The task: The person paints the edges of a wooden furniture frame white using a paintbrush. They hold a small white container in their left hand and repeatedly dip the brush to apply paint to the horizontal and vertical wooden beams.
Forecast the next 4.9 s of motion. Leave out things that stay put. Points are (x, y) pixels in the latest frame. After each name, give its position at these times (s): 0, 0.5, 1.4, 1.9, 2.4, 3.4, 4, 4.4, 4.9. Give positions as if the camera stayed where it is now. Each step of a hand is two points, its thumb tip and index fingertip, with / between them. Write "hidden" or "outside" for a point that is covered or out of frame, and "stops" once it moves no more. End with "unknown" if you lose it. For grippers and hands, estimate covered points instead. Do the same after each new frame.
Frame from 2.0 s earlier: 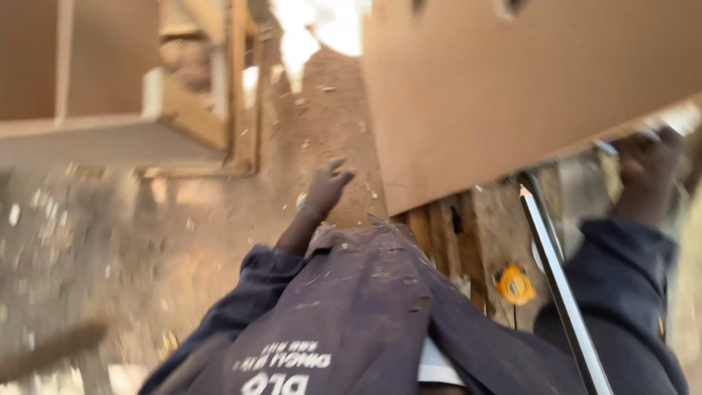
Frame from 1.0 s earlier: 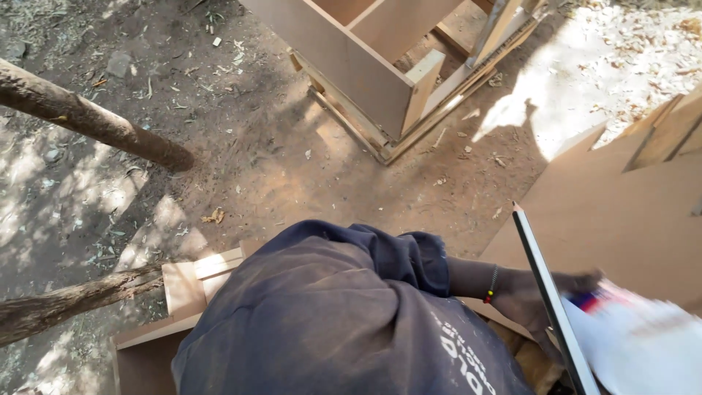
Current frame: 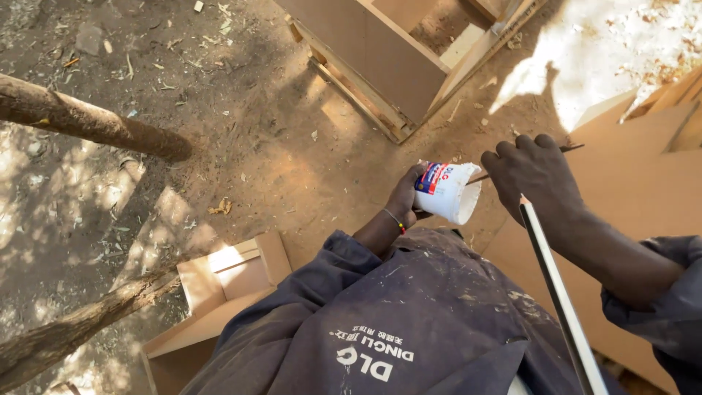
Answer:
small white plastic tub with red and blue label: (448, 192) (469, 117) (440, 43) (435, 35) (424, 60) (413, 67) (416, 71) (419, 68) (421, 74)
thin wooden applicator stick with white tip: (516, 165) (562, 101) (521, 82) (509, 54) (517, 41) (481, 80) (469, 81) (471, 77) (478, 73)
left hand: (423, 165)/(431, 177) (442, 104)/(452, 110) (411, 50)/(434, 50) (406, 40)/(424, 45) (396, 62)/(414, 66) (385, 76)/(404, 79) (387, 77)/(405, 81) (391, 75)/(408, 81) (393, 76)/(410, 81)
right hand: (502, 171)/(502, 171) (590, 87)/(578, 95) (557, 100)/(548, 96) (538, 79)/(536, 72) (548, 65)/(542, 60) (513, 109)/(509, 104) (499, 110)/(498, 104) (504, 111)/(502, 101) (513, 100)/(505, 83)

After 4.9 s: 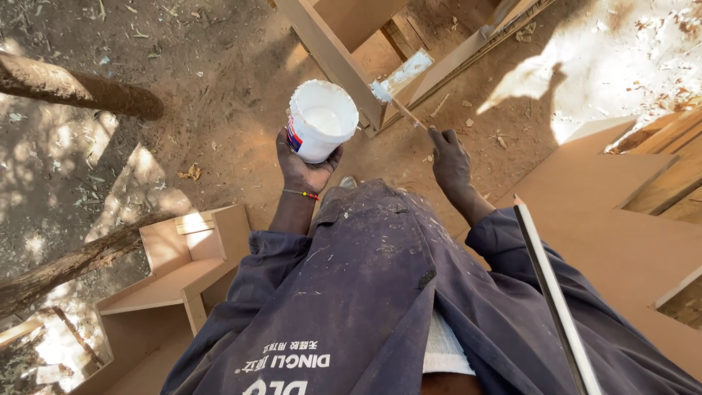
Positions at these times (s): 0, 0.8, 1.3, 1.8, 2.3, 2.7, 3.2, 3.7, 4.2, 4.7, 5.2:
small white plastic tub with red and blue label: (320, 121) (319, 125) (330, 124) (329, 124) (380, 129) (354, 114) (320, 69) (262, 72) (219, 66) (198, 77) (192, 77)
thin wooden applicator stick with white tip: (405, 112) (437, 80) (444, 88) (463, 77) (444, 136) (442, 146) (418, 124) (391, 120) (400, 120) (376, 110) (347, 75)
left hand: (282, 124)/(311, 125) (282, 129)/(312, 128) (291, 127)/(320, 126) (293, 131)/(321, 129) (339, 117)/(357, 124) (315, 120)/(343, 120) (283, 80)/(314, 74) (226, 75)/(260, 76) (182, 71)/(215, 71) (164, 83)/(197, 82) (156, 83)/(190, 81)
right hand: (436, 148)/(431, 128) (452, 127)/(453, 109) (465, 128)/(462, 108) (473, 123)/(474, 106) (466, 150)/(456, 150) (475, 162)/(462, 157) (440, 152)/(439, 144) (403, 157)/(407, 145) (403, 158)/(410, 147) (380, 149)/(385, 138) (354, 116)/(361, 106)

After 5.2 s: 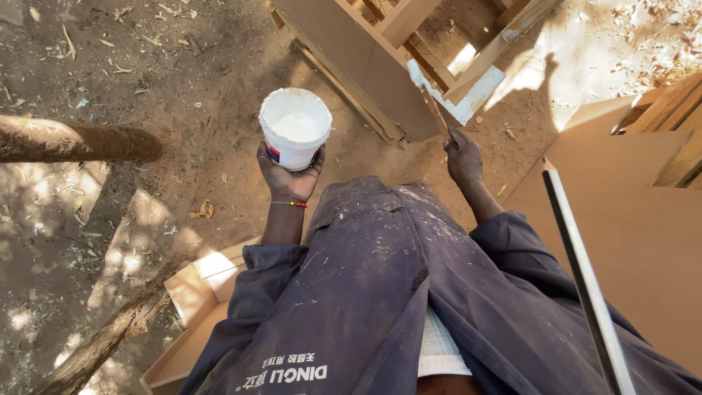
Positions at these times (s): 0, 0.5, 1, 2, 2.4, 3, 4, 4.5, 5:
small white plastic tub with red and blue label: (294, 128) (276, 132) (272, 118) outside outside outside outside outside outside
thin wooden applicator stick with white tip: (431, 103) (402, 70) (384, 60) (361, 33) outside outside outside outside outside
left hand: (261, 141)/(289, 133) (243, 146)/(271, 136) (240, 129)/(269, 120) outside outside outside outside outside outside
right hand: (444, 142)/(446, 131) (419, 108)/(418, 101) (404, 94)/(406, 83) (371, 72)/(375, 64) (330, 43)/(333, 34) (303, 7)/outside (303, 35)/(306, 14) (302, 34)/(305, 12) outside

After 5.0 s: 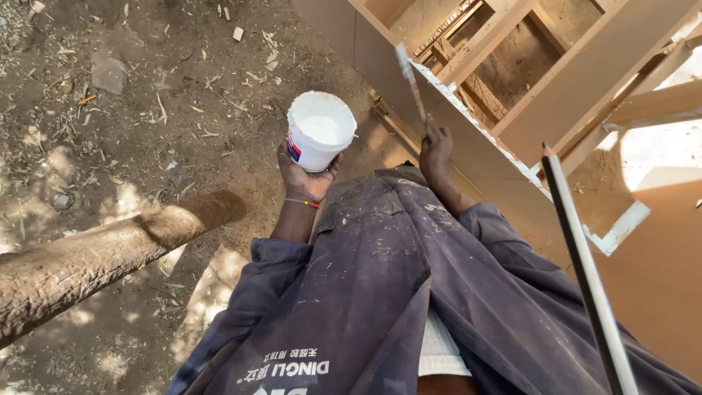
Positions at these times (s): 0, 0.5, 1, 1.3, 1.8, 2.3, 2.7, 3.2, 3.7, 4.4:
small white plastic tub with red and blue label: (319, 131) (307, 82) outside outside outside outside outside outside outside outside
thin wooden applicator stick with white tip: (414, 90) (385, 58) (363, 26) (379, 17) (343, 23) (327, 26) (333, 25) (347, 39) (367, 51) (402, 81)
left hand: (282, 140)/(310, 136) (270, 79)/(298, 82) outside outside outside outside outside outside outside outside
right hand: (424, 140)/(424, 122) (407, 107)/(405, 95) (366, 82)/(383, 52) (379, 72)/(388, 51) (311, 65)/(331, 48) (295, 71)/(313, 53) (303, 72)/(321, 52) (309, 79)/(329, 63) (326, 79)/(347, 74) (353, 103)/(376, 103)

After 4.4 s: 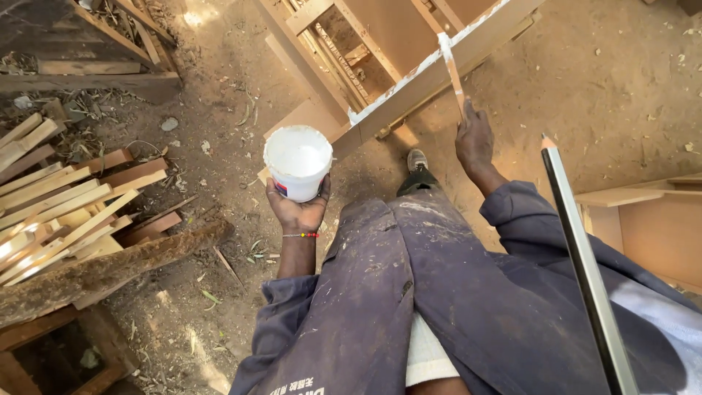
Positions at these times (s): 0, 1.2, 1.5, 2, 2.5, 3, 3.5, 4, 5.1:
small white plastic tub with red and blue label: (297, 162) (251, 194) (262, 196) (285, 180) (228, 185) (216, 197) (225, 204) (235, 207) (227, 193)
thin wooden applicator stick with white tip: (453, 74) (338, 159) (317, 171) (339, 168) (349, 171) (378, 150) (341, 175) (303, 199) (326, 187)
left hand: (269, 177)/(295, 164) (220, 217)/(243, 199) (222, 209)/(244, 199) (244, 178)/(256, 174) (195, 200)/(218, 186) (177, 209)/(208, 196) (188, 216)/(218, 205) (197, 216)/(227, 208) (193, 210)/(225, 196)
right hand: (460, 127)/(465, 104) (378, 185)/(363, 169) (364, 164)/(345, 162) (386, 152)/(379, 159) (373, 185)/(368, 175) (390, 189)/(392, 176) (363, 206)/(362, 192) (333, 214)/(326, 203) (351, 212)/(349, 199)

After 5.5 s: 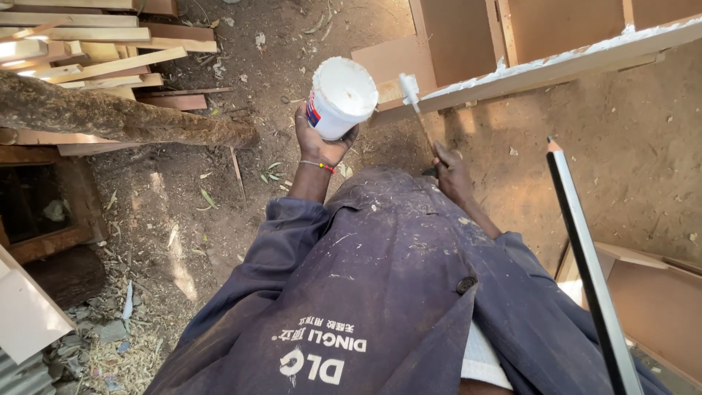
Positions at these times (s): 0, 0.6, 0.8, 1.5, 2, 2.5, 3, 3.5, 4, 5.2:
small white plastic tub with red and blue label: (341, 98) (334, 107) stops
thin wooden applicator stick with white tip: (421, 118) (413, 114) (405, 113) (399, 133) (424, 118) (401, 127) (411, 125) (418, 111) (445, 113) (484, 112)
left hand: (301, 101)/(331, 102) (294, 112)/(323, 115) (294, 113)/(322, 115) (289, 117)/(318, 117) (289, 114)/(319, 115) (292, 112)/(320, 113) (291, 113)/(319, 113) (292, 114)/(321, 115) (292, 110)/(321, 113) (297, 109)/(323, 110)
right hand: (434, 159)/(433, 141) (431, 160)/(428, 140) (428, 161)/(423, 141) (430, 171)/(425, 153) (436, 167)/(435, 147) (424, 174)/(422, 152) (429, 170)/(425, 149) (436, 161)/(432, 140) (451, 169)/(449, 144) (480, 165)/(484, 140)

